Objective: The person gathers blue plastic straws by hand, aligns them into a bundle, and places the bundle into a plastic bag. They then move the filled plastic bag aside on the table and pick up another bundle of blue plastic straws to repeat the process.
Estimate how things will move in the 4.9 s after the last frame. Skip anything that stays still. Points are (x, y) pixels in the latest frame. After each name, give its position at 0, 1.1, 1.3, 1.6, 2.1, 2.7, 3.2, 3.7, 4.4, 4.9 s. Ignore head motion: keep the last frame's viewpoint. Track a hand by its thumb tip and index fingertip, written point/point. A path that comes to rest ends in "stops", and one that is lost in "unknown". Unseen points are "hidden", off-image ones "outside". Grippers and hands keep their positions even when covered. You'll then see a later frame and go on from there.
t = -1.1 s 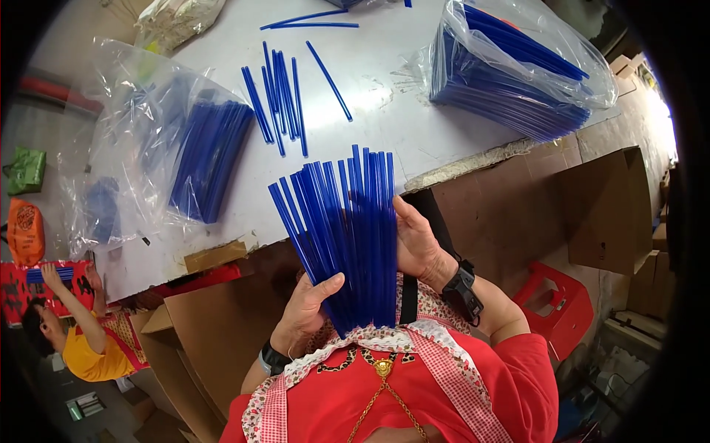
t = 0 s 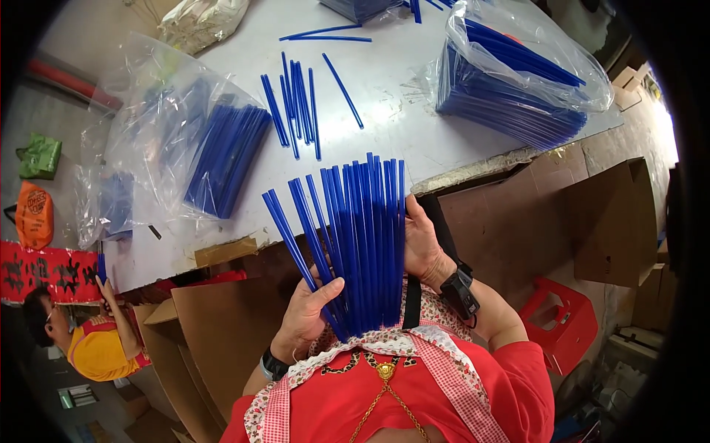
bundle of blue plastic straws: (353, 246) (348, 241) (358, 236) (358, 236) (340, 235) (341, 237) (345, 238) (348, 236) (344, 238) (340, 239)
left hand: (341, 280)/(342, 258) (375, 272)/(360, 241) (376, 278)/(371, 246) (372, 270)/(355, 240) (343, 274)/(342, 244) (336, 273)/(335, 247) (331, 269)/(331, 244) (330, 266)/(328, 239) (346, 272)/(348, 244) (332, 271)/(335, 244)
right hand: (409, 191)/(366, 200) (348, 219)/(344, 196) (354, 222)/(336, 192) (344, 215)/(339, 194) (373, 186)/(341, 192) (391, 179)/(347, 188) (396, 178)/(349, 188) (398, 180)/(355, 188) (376, 183)/(340, 191) (388, 179)/(341, 195)

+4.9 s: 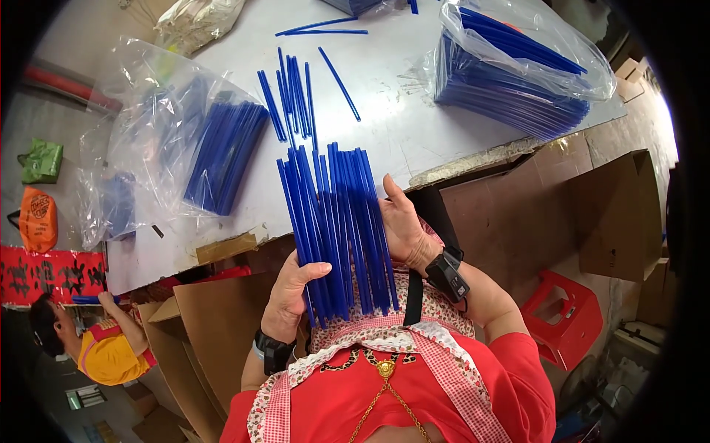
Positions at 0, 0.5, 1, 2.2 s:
bundle of blue plastic straws: (338, 235) (340, 235) (336, 237) (371, 206)
left hand: (331, 267)/(334, 240) (319, 269)/(330, 239) (322, 265)/(328, 241) (334, 238)/(351, 210)
right hand: (387, 173)/(339, 190) (392, 173)/(341, 192) (352, 216)/(336, 201) (354, 251)/(348, 217)

